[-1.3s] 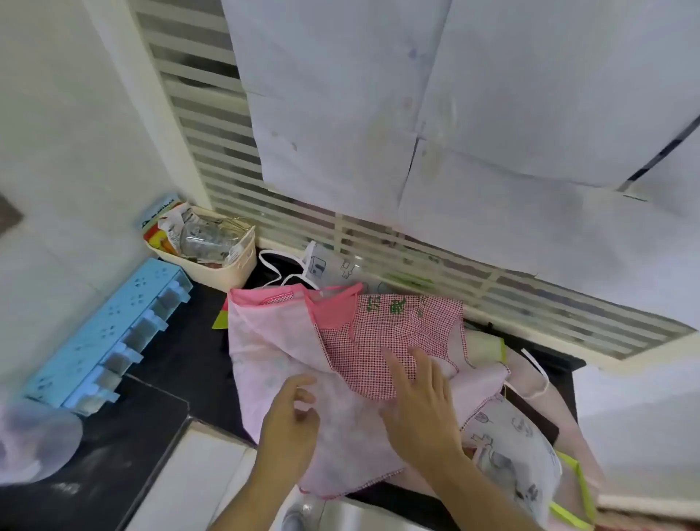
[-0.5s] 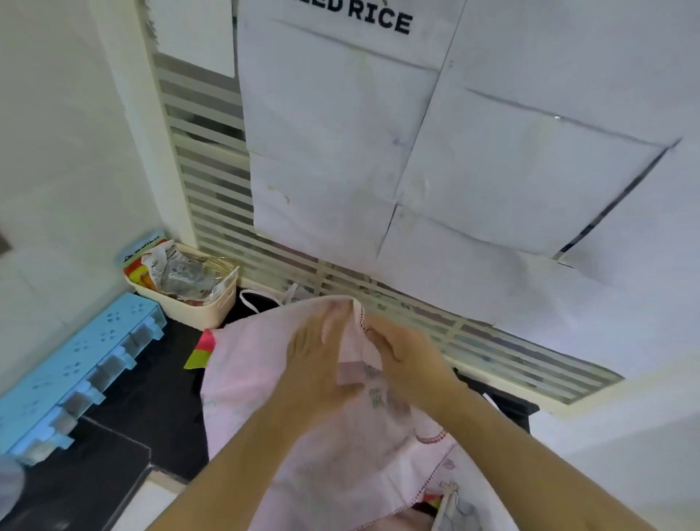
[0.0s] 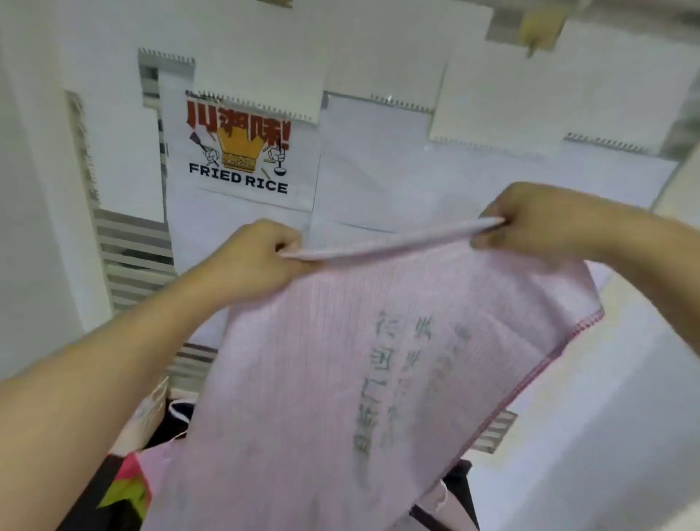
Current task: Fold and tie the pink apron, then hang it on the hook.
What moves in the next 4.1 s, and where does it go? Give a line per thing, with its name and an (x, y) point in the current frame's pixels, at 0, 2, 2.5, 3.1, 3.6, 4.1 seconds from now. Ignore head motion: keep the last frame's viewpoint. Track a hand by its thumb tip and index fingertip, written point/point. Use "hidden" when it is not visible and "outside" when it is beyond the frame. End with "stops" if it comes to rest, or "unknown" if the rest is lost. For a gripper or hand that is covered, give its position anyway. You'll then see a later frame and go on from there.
pink gingham apron with green lettering: (345, 383) (391, 463) (349, 483) (337, 494) (321, 530) (311, 519)
left hand: (319, 261)/(283, 264) outside unknown

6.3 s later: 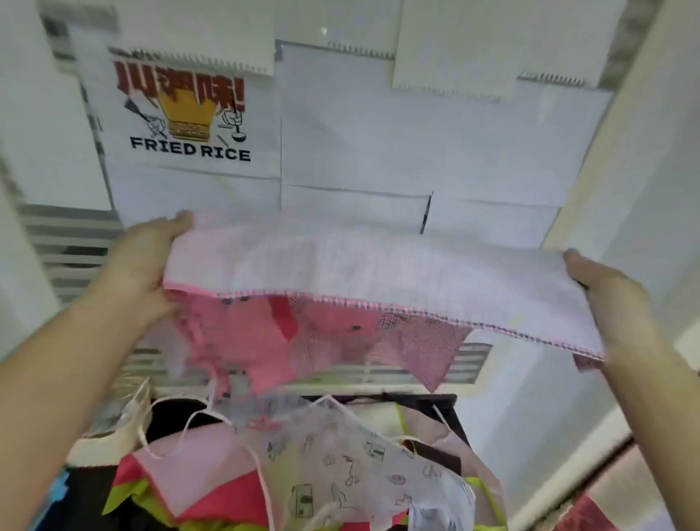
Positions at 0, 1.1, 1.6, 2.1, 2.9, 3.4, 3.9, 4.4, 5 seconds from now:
pink gingham apron with green lettering: hidden hidden hidden hidden (327, 436) (310, 445) (301, 472) (302, 464) (310, 522)

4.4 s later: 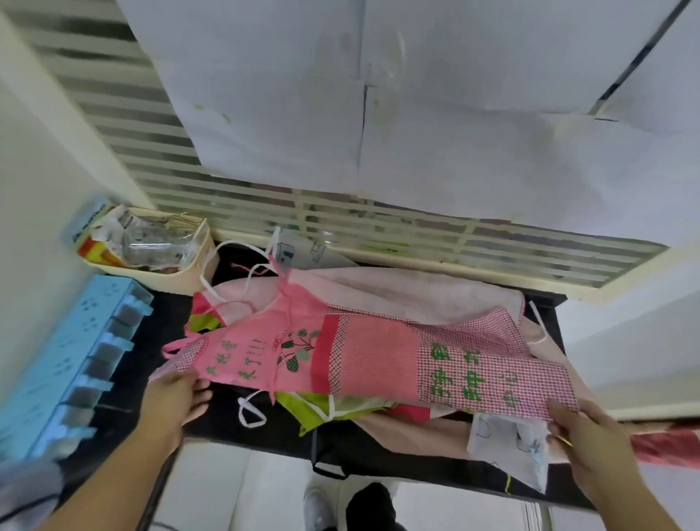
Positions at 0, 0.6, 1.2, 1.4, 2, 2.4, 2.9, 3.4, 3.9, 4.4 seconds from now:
pink gingham apron with green lettering: (366, 345) (370, 397) (387, 374) (387, 372) (392, 376) (393, 365) (388, 376) (368, 376) (368, 377) (363, 366)
left hand: (193, 373)/(201, 376) (197, 447)/(194, 446) (325, 320)/(293, 277) (317, 311)/(314, 271) (337, 312)/(342, 301) (344, 304)/(347, 281) (341, 383)/(345, 356) (315, 403)/(322, 401) (337, 480)/(341, 423) (288, 412)/(292, 413)
right hand: (549, 410)/(552, 405) (585, 497)/(591, 505) (429, 365)/(426, 347) (447, 356)/(444, 334) (475, 324)/(469, 318) (476, 318)/(478, 296) (438, 485)/(414, 394) (434, 480)/(401, 407) (404, 455)/(398, 406) (498, 464)/(478, 441)

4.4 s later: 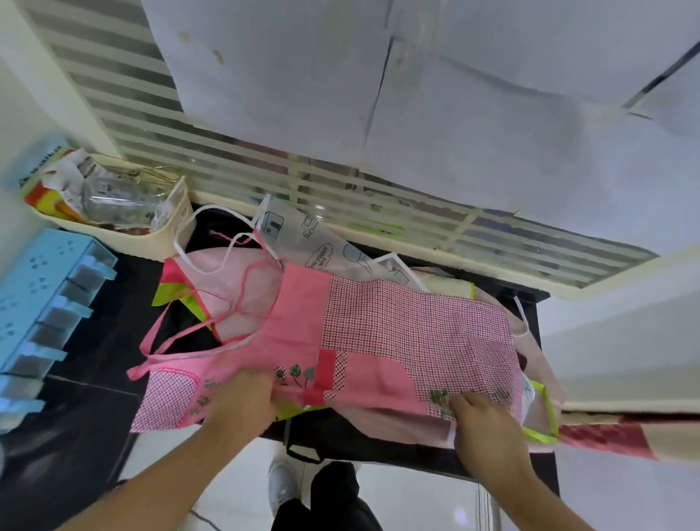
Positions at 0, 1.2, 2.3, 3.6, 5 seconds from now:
pink gingham apron with green lettering: (350, 350) (373, 325) (365, 333) (331, 324) (359, 322)
left hand: (268, 393)/(272, 394) (237, 269)/(237, 274) (311, 331)/(306, 293) (277, 333)/(284, 291) (391, 343)/(398, 325)
right hand: (478, 455)/(461, 433) (557, 340)/(548, 344) (317, 270)/(302, 268) (307, 253)/(306, 262) (503, 356)/(500, 358)

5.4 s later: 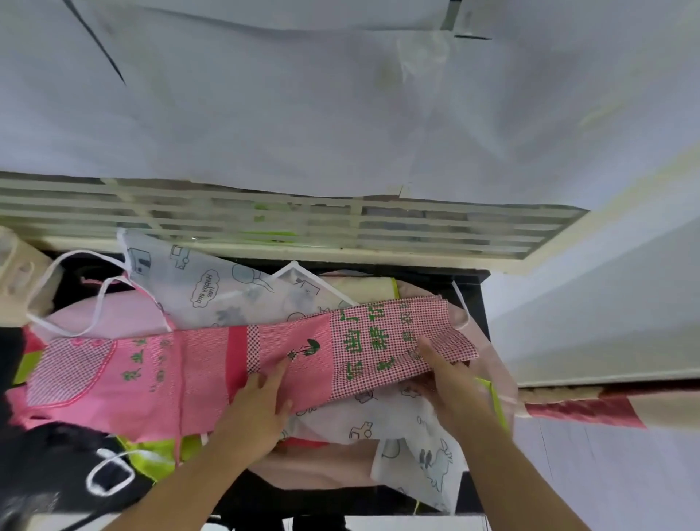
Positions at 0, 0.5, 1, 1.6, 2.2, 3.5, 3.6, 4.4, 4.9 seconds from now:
pink gingham apron with green lettering: (257, 361) (255, 353) (271, 358) (127, 365) (134, 369) (155, 388) (176, 397) (142, 425) (103, 420)
left hand: (292, 391)/(285, 349) (304, 384)/(275, 313) (275, 374)/(248, 324) (109, 356)/(115, 342) (60, 380)/(56, 338) (209, 411)/(199, 350) (225, 424)/(208, 352) (148, 443)/(138, 391) (84, 406)/(98, 401)
right hand: (419, 343)/(424, 352) (434, 354)/(433, 346) (398, 338)/(411, 329) (107, 425)/(104, 354) (140, 486)/(146, 431) (252, 406)/(246, 395) (274, 407)/(264, 388) (171, 441)/(179, 389) (14, 503)/(49, 446)

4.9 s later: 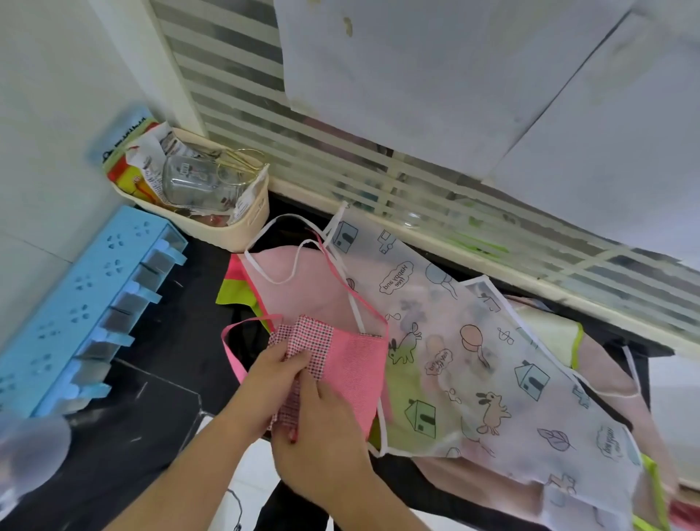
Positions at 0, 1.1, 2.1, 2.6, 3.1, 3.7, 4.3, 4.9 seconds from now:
pink gingham apron with green lettering: (334, 372) (339, 380) (421, 405) (403, 397) (392, 400) (381, 401) (439, 386) (653, 376)
left hand: (311, 351)/(319, 350) (300, 382)/(285, 365) (420, 434)/(420, 350) (413, 369)/(424, 374) (381, 386)/(387, 376) (373, 395)/(352, 376) (412, 372)/(447, 412) (658, 362)/(646, 373)
right hand: (280, 423)/(293, 379) (378, 399)/(375, 397) (450, 444)/(454, 392) (410, 458)/(410, 379) (414, 485)/(392, 433) (397, 414)/(393, 409) (455, 403)/(445, 384) (674, 381)/(642, 379)

